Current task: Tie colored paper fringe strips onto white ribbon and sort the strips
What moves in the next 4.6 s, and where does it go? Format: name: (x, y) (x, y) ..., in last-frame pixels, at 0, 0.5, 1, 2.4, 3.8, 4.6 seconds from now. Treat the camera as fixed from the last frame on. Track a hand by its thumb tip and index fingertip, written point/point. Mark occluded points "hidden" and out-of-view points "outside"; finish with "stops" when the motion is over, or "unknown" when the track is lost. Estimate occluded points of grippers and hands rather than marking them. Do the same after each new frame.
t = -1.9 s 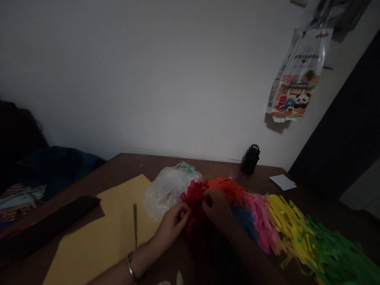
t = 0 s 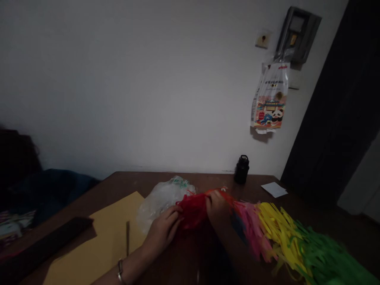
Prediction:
red fringed paper sheet: (194, 212) (212, 199) (247, 190) outside outside outside
left hand: (180, 219)/(183, 221) (174, 200)/(171, 206) (190, 191)/(185, 182) outside outside outside
right hand: (210, 197)/(206, 200) (254, 178)/(251, 180) (261, 179)/(256, 178) outside outside outside

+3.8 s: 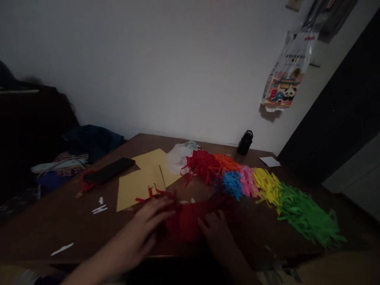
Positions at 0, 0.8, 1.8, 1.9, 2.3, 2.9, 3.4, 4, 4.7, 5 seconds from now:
left hand: (153, 230)/(174, 214) (183, 238)/(188, 237) (181, 241)/(193, 239) (183, 239)/(192, 242) (181, 215)/(181, 222) (182, 212)/(184, 211) (185, 216)/(188, 211) (183, 227)/(186, 228) (180, 214)/(183, 215) (180, 214)/(182, 213)
right hand: (205, 229)/(198, 220) (199, 241)/(197, 239) (205, 235)/(198, 236) (207, 236)/(197, 234) (209, 219)/(206, 223) (197, 250)/(200, 253) (198, 226)/(197, 225) (202, 224)/(198, 222) (206, 212)/(206, 214) (196, 218)/(195, 221)

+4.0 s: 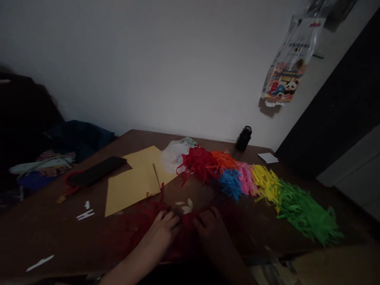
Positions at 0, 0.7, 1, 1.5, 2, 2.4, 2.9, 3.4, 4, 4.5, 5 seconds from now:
red fringed paper sheet: (187, 228) (188, 229) (185, 230) (186, 230) (188, 229) (185, 228) (185, 227) (185, 227) (187, 228) (189, 225) (190, 214)
left hand: (179, 231)/(183, 231) (176, 218)/(179, 217) (175, 217)/(178, 216) (183, 223)/(184, 228) (175, 219)/(179, 221) (175, 219)/(181, 215) (180, 221)/(182, 225) (180, 220)/(182, 224) (175, 217)/(178, 216) (183, 218)/(186, 220) (183, 245)/(195, 233)
right hand: (199, 226)/(195, 225) (204, 214)/(204, 215) (192, 220)/(192, 224) (190, 222)/(192, 226) (204, 218)/(203, 219) (190, 220)/(191, 223) (188, 221)/(189, 224) (189, 218)/(189, 223) (200, 216)/(198, 215) (191, 219)/(189, 218) (209, 198)/(202, 199)

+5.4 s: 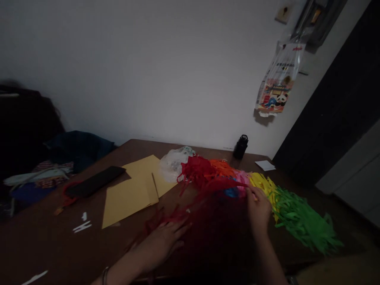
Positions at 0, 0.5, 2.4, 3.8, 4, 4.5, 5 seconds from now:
red fringed paper sheet: (202, 210) (208, 217) (186, 217) stops
left hand: (178, 243)/(192, 226) (194, 219)/(199, 225) (181, 170)/(181, 167) (173, 241)/(172, 247) (174, 248)/(171, 259) (182, 259)/(176, 281) (181, 260)/(176, 277)
right hand: (249, 189)/(245, 189) (241, 225)/(231, 220) unknown

